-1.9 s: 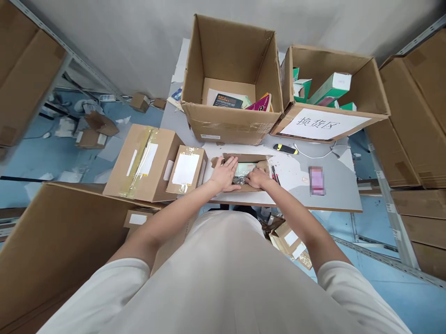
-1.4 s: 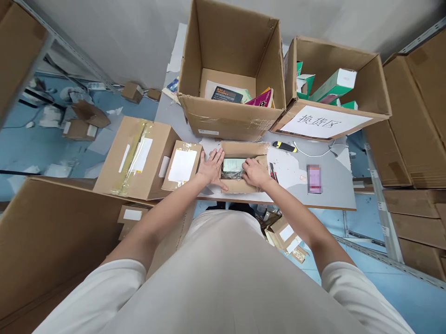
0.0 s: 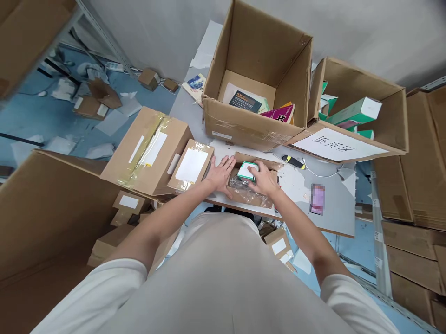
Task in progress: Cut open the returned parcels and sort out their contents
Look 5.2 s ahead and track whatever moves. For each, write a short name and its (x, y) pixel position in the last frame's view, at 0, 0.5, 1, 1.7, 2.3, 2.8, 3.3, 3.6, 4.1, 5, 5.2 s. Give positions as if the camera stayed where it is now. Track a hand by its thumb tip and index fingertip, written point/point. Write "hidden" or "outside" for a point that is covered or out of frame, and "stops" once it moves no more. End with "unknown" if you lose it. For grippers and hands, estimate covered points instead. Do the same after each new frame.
brown cardboard mailer box with flaps: (251, 181) (251, 181) (247, 178) (256, 170) (262, 164) stops
green and white product carton: (247, 172) (249, 173) (263, 163) (298, 220) (254, 192) (255, 194) (247, 195) (253, 194) stops
clear plastic wrap: (247, 192) (247, 192) (263, 188) (257, 168) (265, 163) stops
right hand: (248, 182)/(247, 169) (247, 183)/(244, 170) (268, 165)/(266, 149) (307, 243)/(319, 224) (248, 205)/(249, 188) (250, 206)/(267, 182) unknown

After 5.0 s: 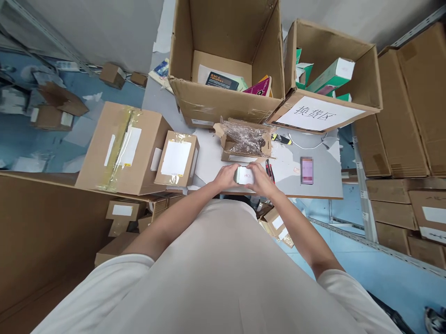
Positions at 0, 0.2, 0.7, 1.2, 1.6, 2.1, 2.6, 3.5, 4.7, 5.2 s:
green and white product carton: (244, 176) (243, 177) (245, 178) (246, 181) (249, 180) (246, 178) (246, 177) (259, 188) stops
white thermos bottle: hidden hidden hidden hidden (249, 176) (249, 176) (264, 153) (277, 131) (270, 138) (285, 149)
left hand: (243, 186)/(241, 171) (243, 186)/(241, 172) (243, 183)/(245, 164) (241, 187)/(245, 171) (247, 189)/(244, 171) (246, 188)/(244, 170) (246, 185)/(242, 165) (273, 169)/(253, 150) (234, 150)/(261, 166) (255, 197)/(256, 188)
right hand: (244, 186)/(245, 169) (244, 185)/(246, 170) (250, 191)/(246, 186) (251, 185)/(249, 172) (260, 180)/(255, 174) (251, 177)/(245, 178) (280, 151)/(285, 137) (307, 99)/(298, 97) (309, 121)/(298, 108) (312, 139)/(315, 130)

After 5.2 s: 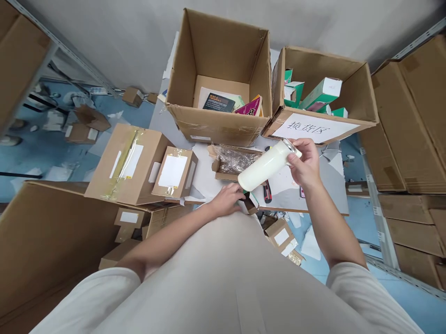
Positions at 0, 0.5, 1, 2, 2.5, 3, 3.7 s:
green and white product carton: (247, 201) (236, 187) (237, 192) (238, 191) (242, 192) (238, 193) (237, 193)
white thermos bottle: (267, 165) (259, 189) (246, 183) hidden hidden hidden hidden
left hand: (244, 211)/(246, 201) (232, 187)/(232, 189) (232, 190)/(232, 190) (233, 191)/(233, 187) (232, 192)/(241, 189) (230, 190)/(231, 176) (232, 203)/(237, 179)
right hand: (288, 158)/(294, 148) (276, 187)/(287, 179) (244, 189)/(252, 173) (246, 195)/(243, 186) (254, 202)/(250, 189) (239, 189)/(235, 184) (237, 206)/(236, 194)

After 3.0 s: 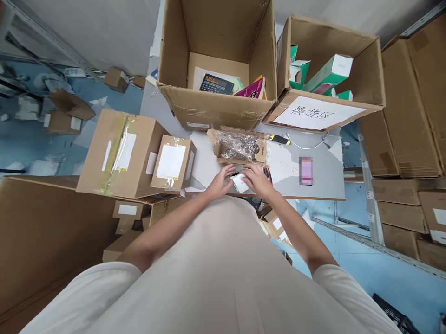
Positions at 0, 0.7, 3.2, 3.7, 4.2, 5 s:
brown cardboard mailer box with flaps: (239, 148) (239, 148) (238, 168) (238, 165) (309, 209) (328, 258)
green and white product carton: (240, 183) (239, 182) (368, 94) stops
left hand: (233, 180)/(233, 166) (235, 192)/(239, 169) (218, 174)/(214, 165) (222, 185)/(216, 169) (279, 209)/(280, 187) (311, 241)/(310, 226)
right hand: (242, 178)/(238, 173) (240, 196)/(239, 184) (257, 178)/(260, 169) (246, 192)/(258, 182) (304, 233)/(318, 235) (324, 268)/(343, 271)

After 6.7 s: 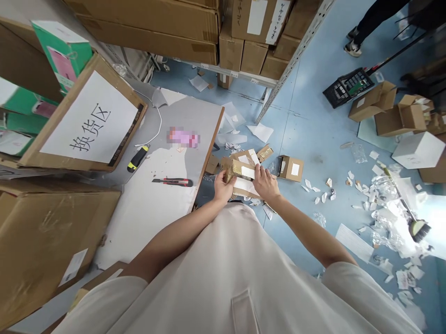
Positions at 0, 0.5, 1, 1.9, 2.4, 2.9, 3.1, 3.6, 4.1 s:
brown cardboard mailer box with flaps: (245, 176) (248, 181) (250, 180) (236, 162) hidden hidden hidden hidden hidden
small taped parcel with white labels: (101, 283) (101, 283) (101, 283) (101, 283) (116, 305) (121, 289) (134, 245) (152, 214) (152, 219)
left hand: (235, 177)/(228, 170) (234, 177)/(226, 169) (243, 185)/(236, 173) (175, 199)/(170, 196) outside/(128, 331) outside/(112, 329) (88, 314)/(102, 290) (129, 251)/(123, 248) (136, 253)/(124, 255)
right hand: (257, 179)/(257, 166) (267, 179)/(261, 172) (269, 177)/(266, 174) (238, 164)/(236, 158) (77, 283)/(72, 278) (82, 281)/(84, 273) (122, 231)/(129, 222) (159, 207)/(163, 198) (159, 208)/(159, 199)

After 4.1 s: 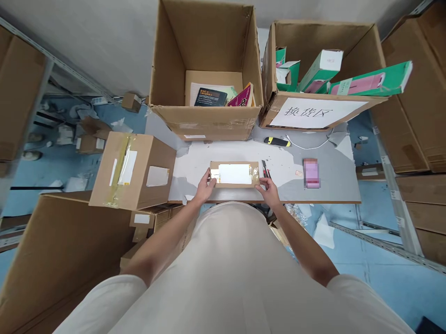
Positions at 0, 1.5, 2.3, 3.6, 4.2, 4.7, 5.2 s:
left hand: (217, 180)/(210, 169) (217, 192)/(216, 183) (208, 178)/(212, 180) (213, 190)/(212, 181) (213, 182)/(213, 186) (219, 180)/(214, 180) (218, 178)/(213, 178)
right hand: (256, 187)/(259, 180) (253, 191)/(253, 181) (261, 179)/(257, 175) (257, 189)/(257, 178) (256, 180)/(255, 184) (255, 172)/(253, 179) (300, 182)/(310, 178)

